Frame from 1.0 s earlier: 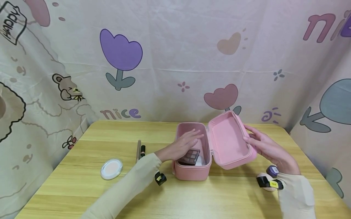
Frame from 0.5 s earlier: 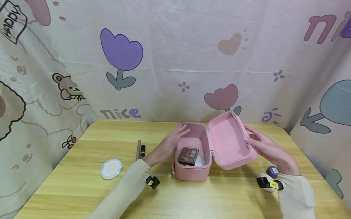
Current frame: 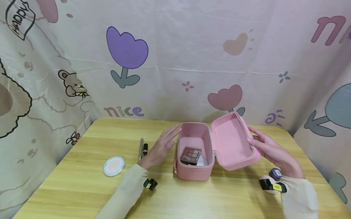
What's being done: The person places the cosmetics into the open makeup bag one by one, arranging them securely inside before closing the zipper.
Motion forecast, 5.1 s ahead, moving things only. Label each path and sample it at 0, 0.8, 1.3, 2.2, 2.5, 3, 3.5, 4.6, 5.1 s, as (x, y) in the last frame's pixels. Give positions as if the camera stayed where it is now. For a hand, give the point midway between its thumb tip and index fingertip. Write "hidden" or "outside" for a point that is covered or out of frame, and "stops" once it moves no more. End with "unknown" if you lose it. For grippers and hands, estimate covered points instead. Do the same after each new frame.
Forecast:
round white powder compact: (114, 166) (114, 166) (114, 166) (114, 166) (114, 166) (113, 167) (114, 164) (120, 155) (131, 148)
left hand: (174, 135) (143, 134) (124, 139) (103, 152) (105, 159) (108, 166) (110, 165) (115, 157) (126, 148)

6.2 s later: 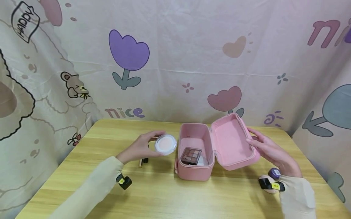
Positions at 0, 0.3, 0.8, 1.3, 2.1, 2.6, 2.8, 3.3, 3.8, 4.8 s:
round white powder compact: (166, 144) (176, 144) (192, 148) (197, 150) (201, 154) (199, 161) stops
left hand: (160, 145) (172, 144) (189, 147) (195, 150) (198, 155) (198, 148) (197, 144) (189, 138) (177, 131) (148, 131)

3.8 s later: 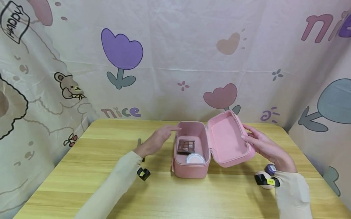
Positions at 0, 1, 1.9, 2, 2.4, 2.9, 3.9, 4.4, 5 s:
slim brown and gold makeup pencil: (139, 142) (139, 142) (139, 142) (139, 142) (139, 142) (133, 151) (125, 131) (129, 126) (132, 120)
left hand: (172, 130) (143, 130) (134, 135) (134, 137) (132, 140) (132, 145) (128, 131) (133, 132) (138, 132)

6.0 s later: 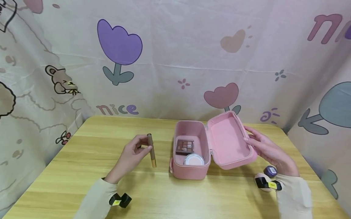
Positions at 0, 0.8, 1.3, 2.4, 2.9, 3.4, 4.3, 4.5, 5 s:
slim brown and gold makeup pencil: (152, 150) (154, 146) (161, 141) (178, 148) (179, 151) stops
left hand: (147, 144) (151, 140) (157, 132) (178, 140) (180, 146) (177, 145) (168, 138) (166, 138) (161, 139)

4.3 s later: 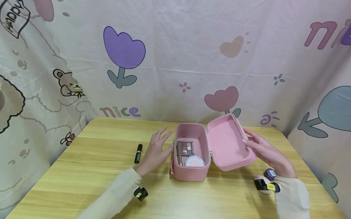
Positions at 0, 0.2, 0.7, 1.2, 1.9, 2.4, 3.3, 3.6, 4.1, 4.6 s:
left hand: (169, 139) (167, 139) (162, 140) (154, 139) (138, 134) (136, 138) (137, 146) (138, 148) (137, 150) (137, 144)

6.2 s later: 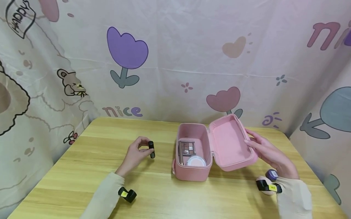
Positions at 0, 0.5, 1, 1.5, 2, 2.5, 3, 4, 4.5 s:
black lipstick tube: (152, 150) (155, 150) (158, 151) (169, 153) (179, 152) (183, 153) (181, 156) stops
left hand: (147, 148) (150, 148) (153, 149) (165, 150) (176, 149) (181, 150) (179, 153) (177, 150) (174, 150)

